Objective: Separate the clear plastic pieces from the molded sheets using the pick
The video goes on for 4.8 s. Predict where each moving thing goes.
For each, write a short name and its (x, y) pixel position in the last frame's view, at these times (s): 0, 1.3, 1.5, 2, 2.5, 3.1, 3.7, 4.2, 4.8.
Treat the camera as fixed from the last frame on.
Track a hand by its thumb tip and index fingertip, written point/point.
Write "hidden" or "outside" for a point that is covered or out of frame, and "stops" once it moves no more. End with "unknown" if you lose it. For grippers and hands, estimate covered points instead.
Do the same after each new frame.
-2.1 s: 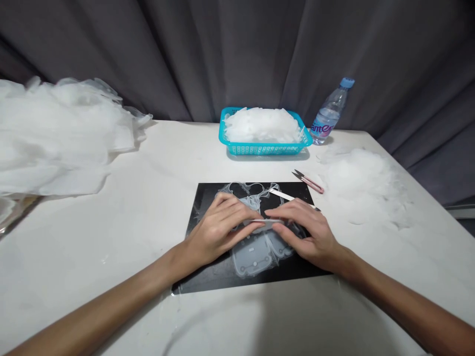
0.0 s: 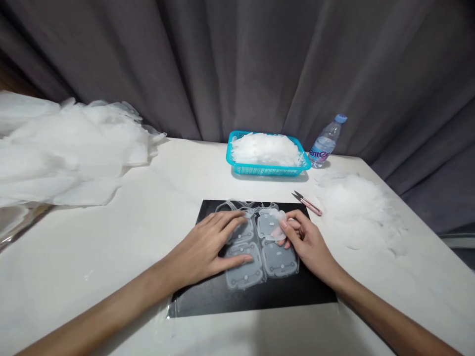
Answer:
white flat pick tool: hidden (289, 224) (299, 216) (274, 239) (276, 244) (276, 248) (276, 250) (282, 244) (279, 270)
right hand: (280, 223)/(284, 228) (300, 233)/(306, 229) (298, 229)/(308, 229) (253, 253)/(254, 254) (254, 249)/(252, 251) (254, 251)/(251, 252) (256, 250)/(252, 254) (261, 248)/(258, 248) (255, 250)/(244, 245)

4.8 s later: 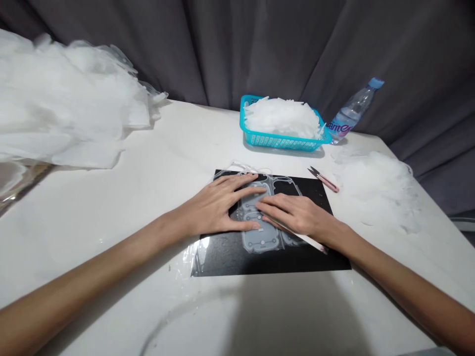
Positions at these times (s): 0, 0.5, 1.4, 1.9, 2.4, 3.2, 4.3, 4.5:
white flat pick tool: (298, 235) (311, 177) (310, 181) (257, 191) (261, 177) (287, 188) (282, 172) (300, 196)
clear molded plastic sheet: (269, 210) (272, 207) (282, 200) (273, 210) (271, 207) (273, 211) (279, 205) (276, 211)
clear rounded plastic piece: (255, 196) (269, 174) (259, 209) (255, 213) (258, 206) (254, 210) (260, 203) (261, 202)
left hand: (257, 228)/(265, 187) (258, 227)/(258, 170) (261, 199)/(252, 204) (259, 202)/(244, 208) (260, 221)/(259, 229) (263, 203)/(255, 205) (259, 203)/(259, 204) (256, 203)/(258, 203)
right hand: (269, 218)/(257, 213) (282, 164)/(277, 170) (278, 167)/(271, 186) (258, 196)/(256, 199) (259, 176)/(257, 181) (261, 196)/(263, 195) (276, 166)/(274, 168) (275, 196)/(272, 190)

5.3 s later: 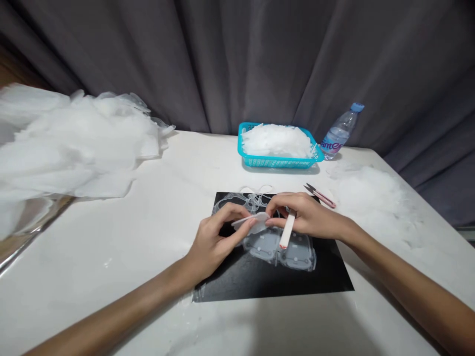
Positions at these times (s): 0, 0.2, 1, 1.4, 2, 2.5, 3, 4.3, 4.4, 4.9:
white flat pick tool: (287, 229) (279, 241) (294, 227) (324, 125) (324, 195) (333, 238) (331, 245) (335, 256) (335, 254) (338, 251)
clear molded plastic sheet: (272, 235) (272, 235) (272, 235) (273, 227) (264, 216) (270, 213) stops
clear rounded plastic piece: (252, 222) (247, 231) (259, 219) (285, 126) hidden hidden hidden hidden hidden hidden
left hand: (252, 224)/(249, 220) (256, 226)/(254, 224) (260, 231)/(258, 217) (270, 253)/(266, 224) (261, 234)/(252, 212) (280, 267)/(289, 245) (281, 272)/(291, 244) (277, 265)/(290, 241) (276, 264)/(289, 241) (274, 260)/(288, 242)
right hand: (268, 226)/(271, 222) (262, 226)/(262, 224) (273, 210)/(274, 209) (300, 121)/(302, 131) (315, 176)/(297, 188) (301, 240)/(300, 238) (300, 244)/(295, 244) (304, 247)/(295, 249) (306, 247)/(298, 249) (306, 247)/(300, 247)

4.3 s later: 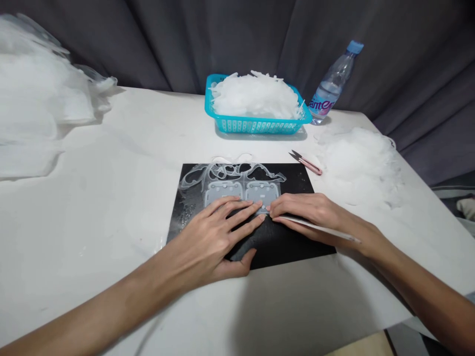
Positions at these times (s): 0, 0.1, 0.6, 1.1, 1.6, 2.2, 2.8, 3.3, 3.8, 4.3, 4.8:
white flat pick tool: (315, 227) (316, 225) (319, 221) (302, 233) (292, 247) (320, 190) (313, 244) (366, 264) (303, 213) (301, 238) (289, 224)
clear molded plastic sheet: (242, 187) (242, 187) (242, 187) (242, 187) (237, 185) (242, 185) (236, 177) (236, 185) (241, 186) (238, 183) (242, 185)
clear rounded plastic piece: (262, 195) (262, 195) (262, 195) (262, 195) (255, 195) (272, 183) (250, 191) (247, 228) (247, 216) (240, 211) (243, 217)
left hand: (253, 242)/(267, 216) (251, 242)/(266, 216) (248, 238)/(266, 217) (241, 232)/(258, 222) (256, 211)/(255, 229) (245, 231)/(237, 242) (239, 184)/(232, 218) (252, 216)/(250, 211) (250, 202)/(243, 208) (255, 213)/(251, 205) (264, 223)/(252, 218)
right hand: (281, 221)/(273, 224) (284, 221)/(275, 224) (284, 221)/(277, 222) (273, 222)/(260, 213) (263, 222)/(253, 212) (288, 172)/(280, 177) (269, 224)/(253, 213) (291, 213)/(264, 207) (269, 195)/(275, 203) (265, 212)/(262, 216) (277, 208)/(281, 209)

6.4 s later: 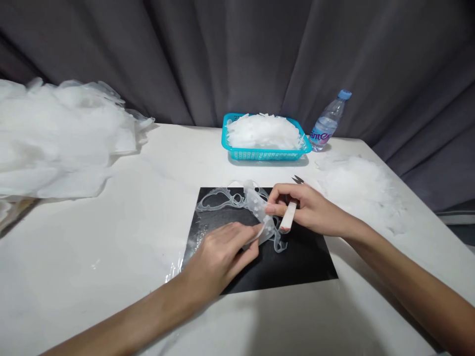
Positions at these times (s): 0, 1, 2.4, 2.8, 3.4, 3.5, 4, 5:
white flat pick tool: (288, 217) (288, 235) (279, 253) (276, 262) (283, 255) (284, 257) (283, 261) (296, 252)
clear rounded plastic piece: (260, 232) (256, 231) (246, 232) (243, 248) (242, 252) (241, 251) (243, 246) (236, 228)
left hand: (256, 242)/(264, 235) (254, 234)/(261, 236) (245, 235)/(258, 237) (252, 245)/(249, 253) (256, 252)/(248, 256) (256, 253)/(248, 255) (263, 245)/(256, 248) (244, 235)/(252, 226)
right hand: (266, 210)/(276, 216) (270, 223)/(259, 208) (263, 244)/(271, 242) (264, 255)/(263, 253) (265, 266)/(267, 259) (265, 265)/(267, 258) (266, 244)/(270, 249) (266, 242)/(265, 226)

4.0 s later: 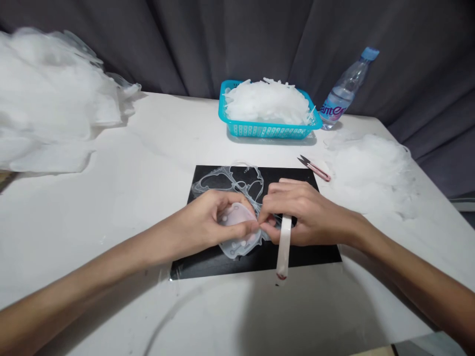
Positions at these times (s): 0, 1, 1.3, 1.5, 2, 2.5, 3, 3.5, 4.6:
white flat pick tool: (284, 246) (301, 237) (301, 237) (296, 240) (285, 213) (293, 176) (303, 182) stops
clear molded plastic sheet: (241, 186) (254, 189) (254, 189) (261, 196) (258, 189) (264, 186) stops
clear rounded plastic piece: (239, 228) (231, 208) (234, 210) (235, 218) (205, 168) (234, 212) (243, 213) (248, 222) (248, 217)
left hand: (262, 228)/(254, 230) (240, 217)/(249, 208) (238, 214)/(248, 207) (250, 215)/(250, 205) (204, 148)/(202, 154) (249, 212)/(245, 196) (253, 219)/(250, 213) (254, 224)/(250, 229) (264, 220)/(254, 219)
right hand: (265, 226)/(269, 231) (265, 225)/(265, 208) (271, 211)/(262, 209) (267, 212)/(261, 212) (283, 201)/(289, 204) (291, 183)/(293, 178) (267, 216)/(266, 221) (265, 220)/(267, 226) (272, 220)/(270, 230)

